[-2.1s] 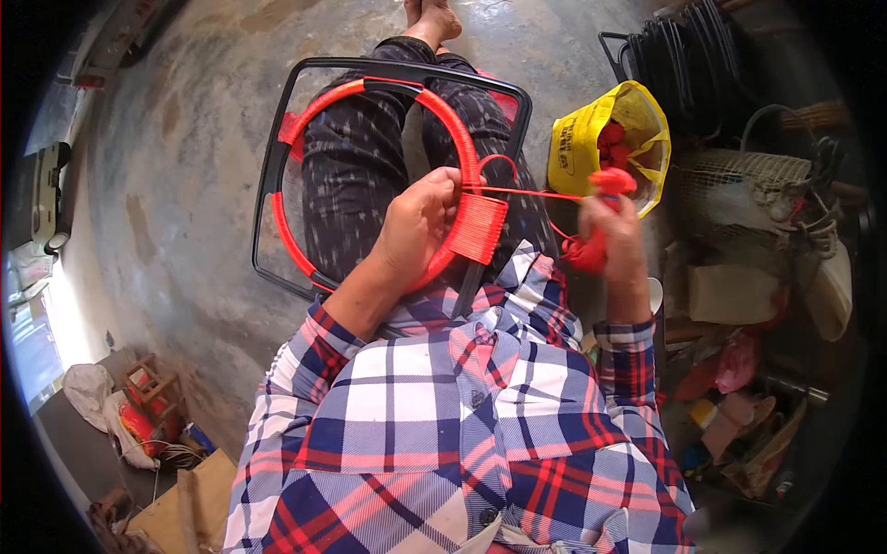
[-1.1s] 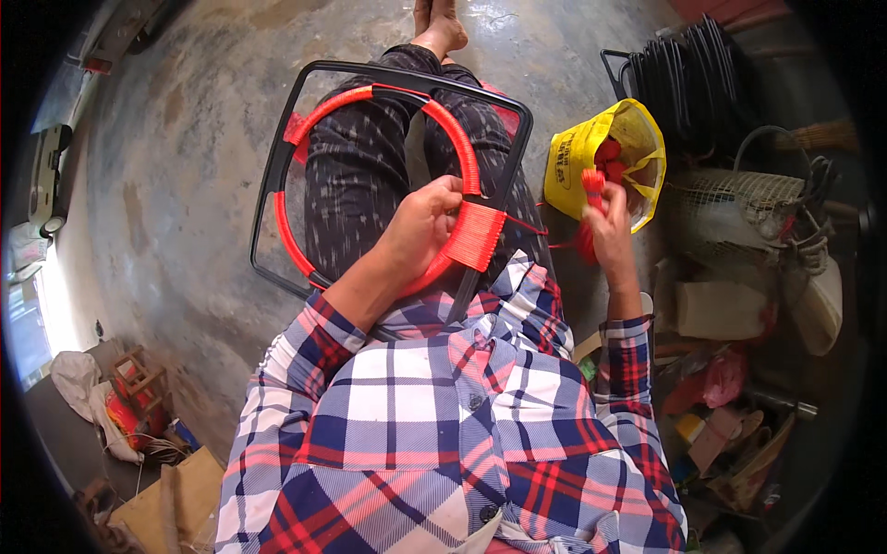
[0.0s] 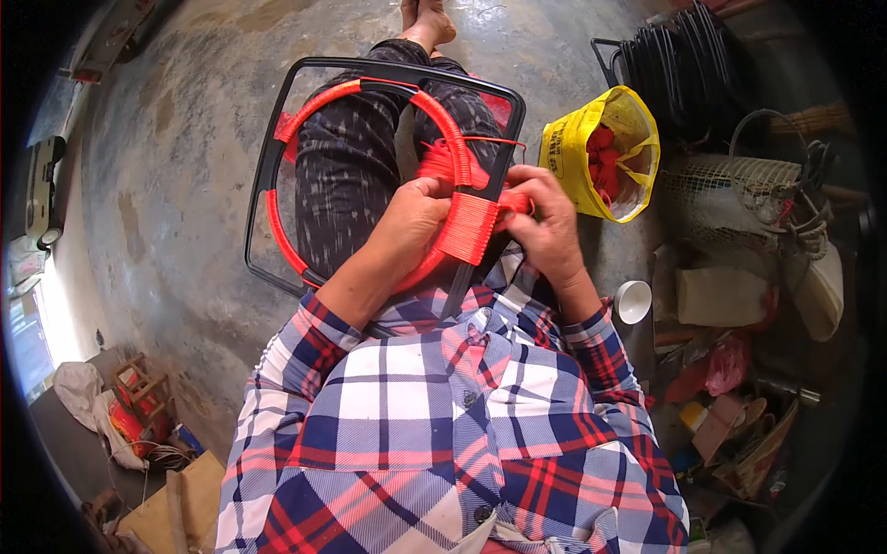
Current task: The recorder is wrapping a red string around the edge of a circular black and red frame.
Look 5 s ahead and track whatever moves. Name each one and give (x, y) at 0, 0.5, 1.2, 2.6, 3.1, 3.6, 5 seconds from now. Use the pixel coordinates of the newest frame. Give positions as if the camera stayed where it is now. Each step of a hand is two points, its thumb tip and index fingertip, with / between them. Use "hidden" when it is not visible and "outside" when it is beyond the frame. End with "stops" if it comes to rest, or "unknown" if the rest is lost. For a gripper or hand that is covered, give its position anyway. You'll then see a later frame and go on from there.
bundle of red string: (468, 177) (642, 242) (556, 210) (705, 246) (517, 244) (467, 195) (562, 219)
left hand: (466, 201)/(474, 183) (457, 190)/(476, 181) (452, 189)/(463, 157) (457, 193)/(459, 179) (436, 159)/(476, 169) (458, 193)/(447, 171) (447, 199)/(474, 188)
right hand: (509, 215)/(513, 203) (704, 226)/(671, 201) (522, 190)/(524, 190) (730, 214)/(725, 205) (498, 219)/(490, 166) (457, 195)/(447, 159) (545, 206)/(551, 212)

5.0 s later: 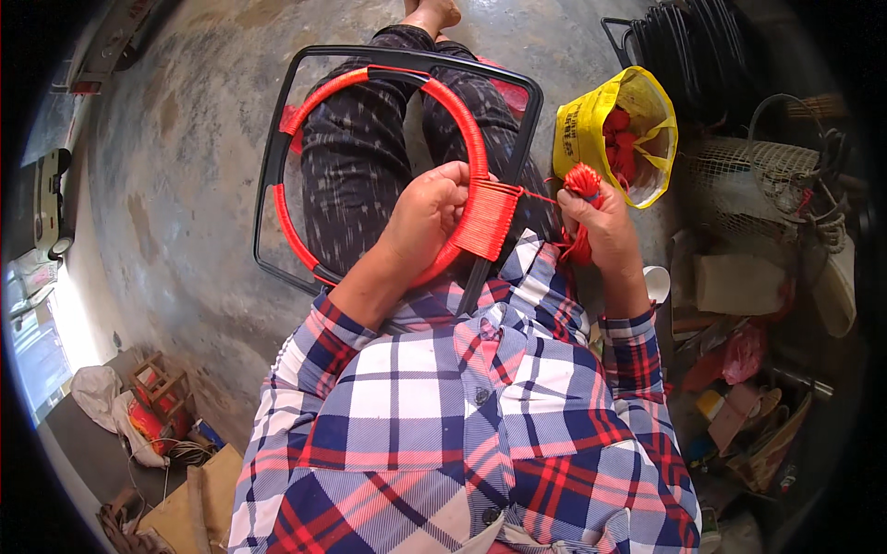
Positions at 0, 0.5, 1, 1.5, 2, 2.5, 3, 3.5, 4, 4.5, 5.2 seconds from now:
bundle of red string: (581, 208) (575, 224) (596, 203) (495, 145) (438, 150) (437, 150) (534, 137) (583, 213) (663, 247) (565, 211) (735, 228)
left hand: (461, 189)/(488, 177) (470, 186)/(485, 178) (467, 176)/(488, 172) (449, 179)/(452, 151) (470, 181)/(488, 165) (461, 169)/(484, 164) (467, 175)/(479, 167) (468, 171)/(480, 156) (476, 174)/(493, 161) (485, 194)/(480, 182) (464, 166)/(481, 175)
right hand: (562, 194)/(569, 200) (553, 218)/(558, 222) (590, 183)/(593, 168) (508, 155)/(526, 138) (527, 195)/(529, 180) (535, 186)/(520, 165) (571, 168)/(554, 159) (646, 201)/(629, 204) (758, 194)/(734, 214) (542, 196)/(545, 176) (773, 214)/(768, 209)

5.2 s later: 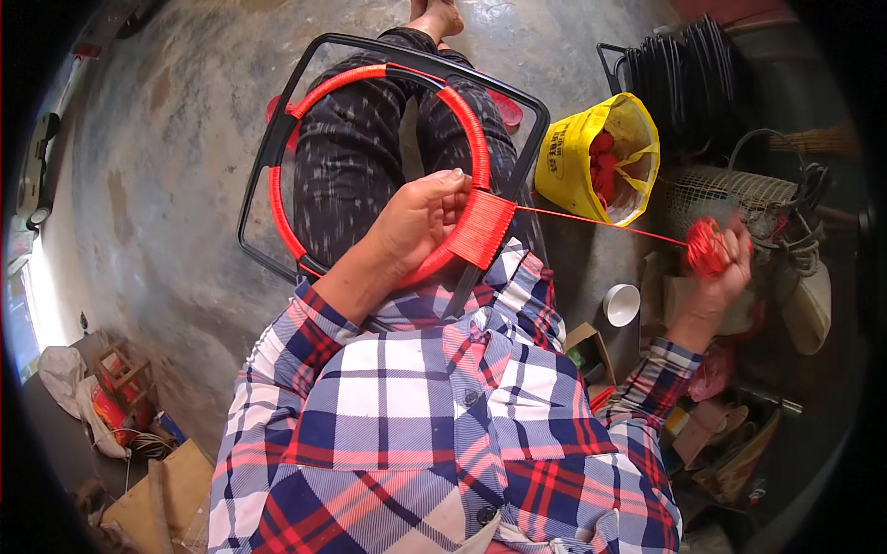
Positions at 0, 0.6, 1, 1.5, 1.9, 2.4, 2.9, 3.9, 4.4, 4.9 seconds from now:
bundle of red string: (708, 248) (523, 231) (459, 167) (566, 213) (671, 252) (559, 223) (569, 228) (562, 230) (582, 192) (500, 165)
left hand: (457, 171)/(472, 182) (448, 152)/(491, 172) (434, 172)/(429, 149) (427, 160)/(435, 145) (444, 148)/(479, 158) (447, 185)/(471, 177) (464, 190)/(479, 181) (465, 191)/(484, 174) (465, 187)/(487, 171) (459, 182)/(485, 173)
right hand: (745, 236)/(741, 231) (510, 240)/(500, 210) (516, 182)/(557, 118) (575, 211)/(575, 210) (700, 239)/(695, 229) (536, 208)/(536, 210) (559, 203)/(558, 214) (543, 217)/(546, 225) (562, 181)/(567, 166) (489, 181)/(501, 162)

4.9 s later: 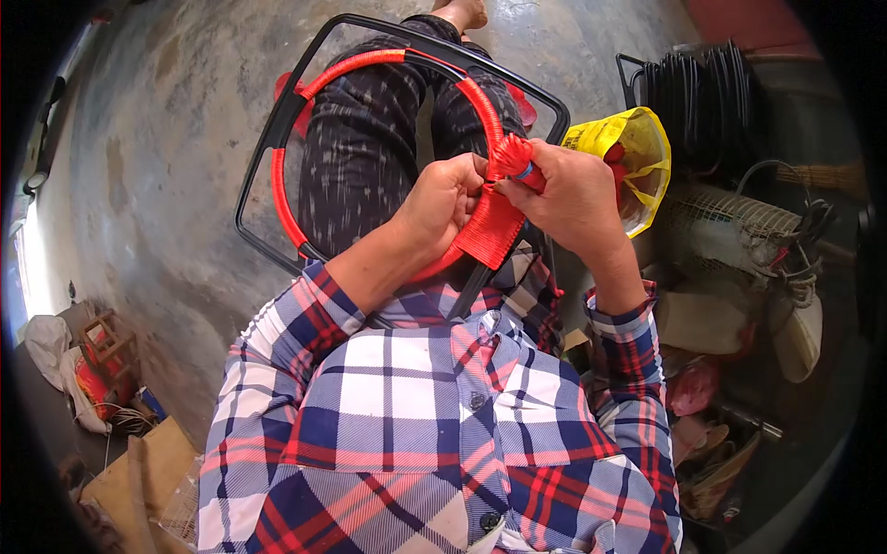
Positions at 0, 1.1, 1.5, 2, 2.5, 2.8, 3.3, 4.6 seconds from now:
bundle of red string: (521, 166) (553, 226) (562, 232) (557, 234) (532, 153) (497, 133) (493, 161) (605, 243)
left hand: (476, 179)/(503, 172) (482, 184)/(501, 180) (485, 189)/(506, 187) (482, 183)/(502, 176) (471, 157)/(477, 132) (464, 180)/(469, 155) (493, 188)/(506, 172) (499, 204)/(503, 185)
right hand: (507, 182)/(522, 164) (535, 211)/(534, 215) (546, 213)/(548, 223) (543, 221)/(542, 219) (548, 166)/(537, 134) (552, 170)/(579, 140) (539, 198)/(539, 185) (608, 224)/(608, 204)

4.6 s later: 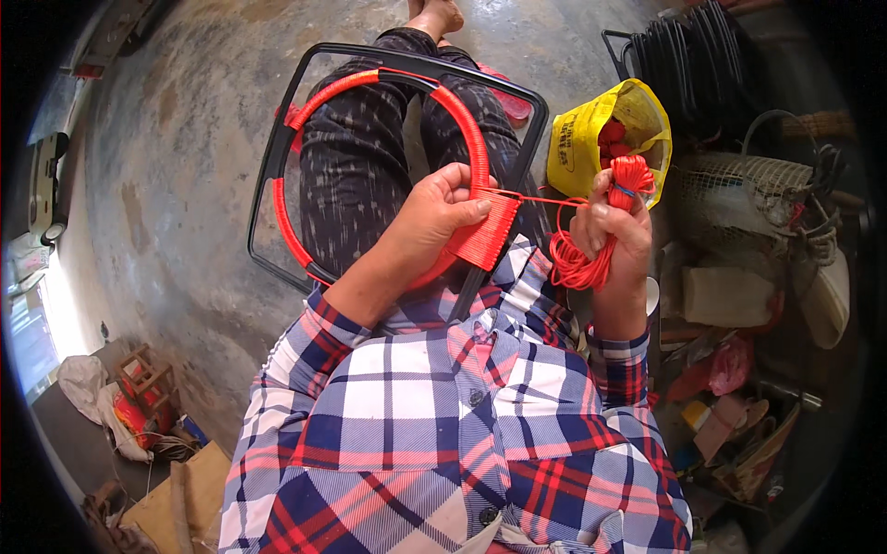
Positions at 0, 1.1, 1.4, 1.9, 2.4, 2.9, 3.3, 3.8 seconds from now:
bundle of red string: (601, 229) (534, 232) (479, 170) (561, 186) (688, 252) (580, 235) (591, 246) (588, 250)
left hand: (490, 204)/(492, 184) (449, 151)/(491, 163) (432, 154)/(438, 153) (435, 158)/(434, 142) (438, 140)/(479, 148) (431, 150)/(472, 172) (466, 188)/(485, 178) (474, 188)/(494, 184)
right hand: (603, 208)/(599, 187) (512, 229)/(518, 179) (536, 171)/(561, 117) (597, 163)/(595, 157) (716, 222)/(706, 210) (569, 199)/(571, 207) (595, 207)/(599, 218) (588, 213)/(594, 222)

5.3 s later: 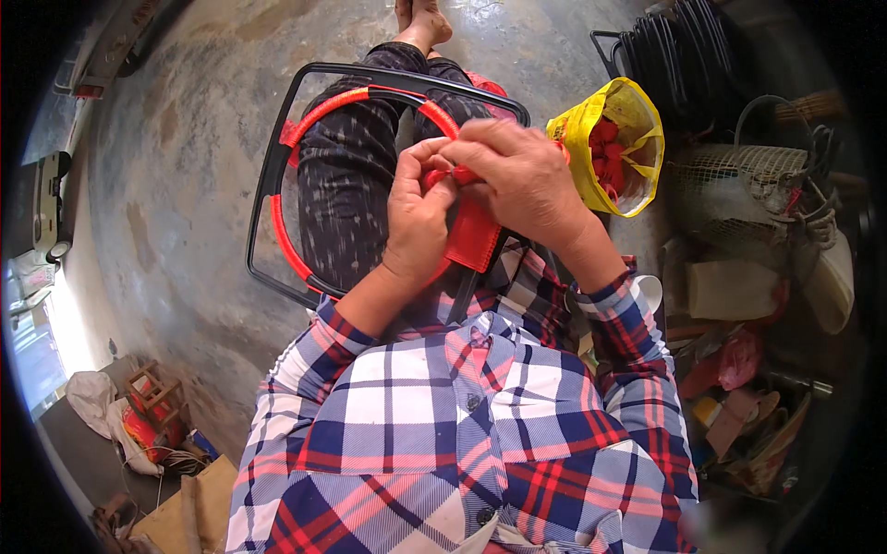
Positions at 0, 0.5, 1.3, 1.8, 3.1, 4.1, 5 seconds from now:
bundle of red string: (468, 172) (428, 161) (546, 177) (627, 223) (607, 245) (605, 246) (528, 201)
left hand: (449, 174)/(451, 145) (471, 206)/(484, 181) (464, 188)/(475, 180) (463, 186)/(476, 168) (463, 181)/(479, 176) (463, 187)/(473, 183) (466, 187)/(482, 182)
right hand: (476, 182)/(459, 149) (486, 212)/(488, 193) (551, 127)/(537, 124) (638, 187)/(637, 169) (626, 221)/(624, 209) (609, 223)/(610, 210) (514, 185)/(512, 170)

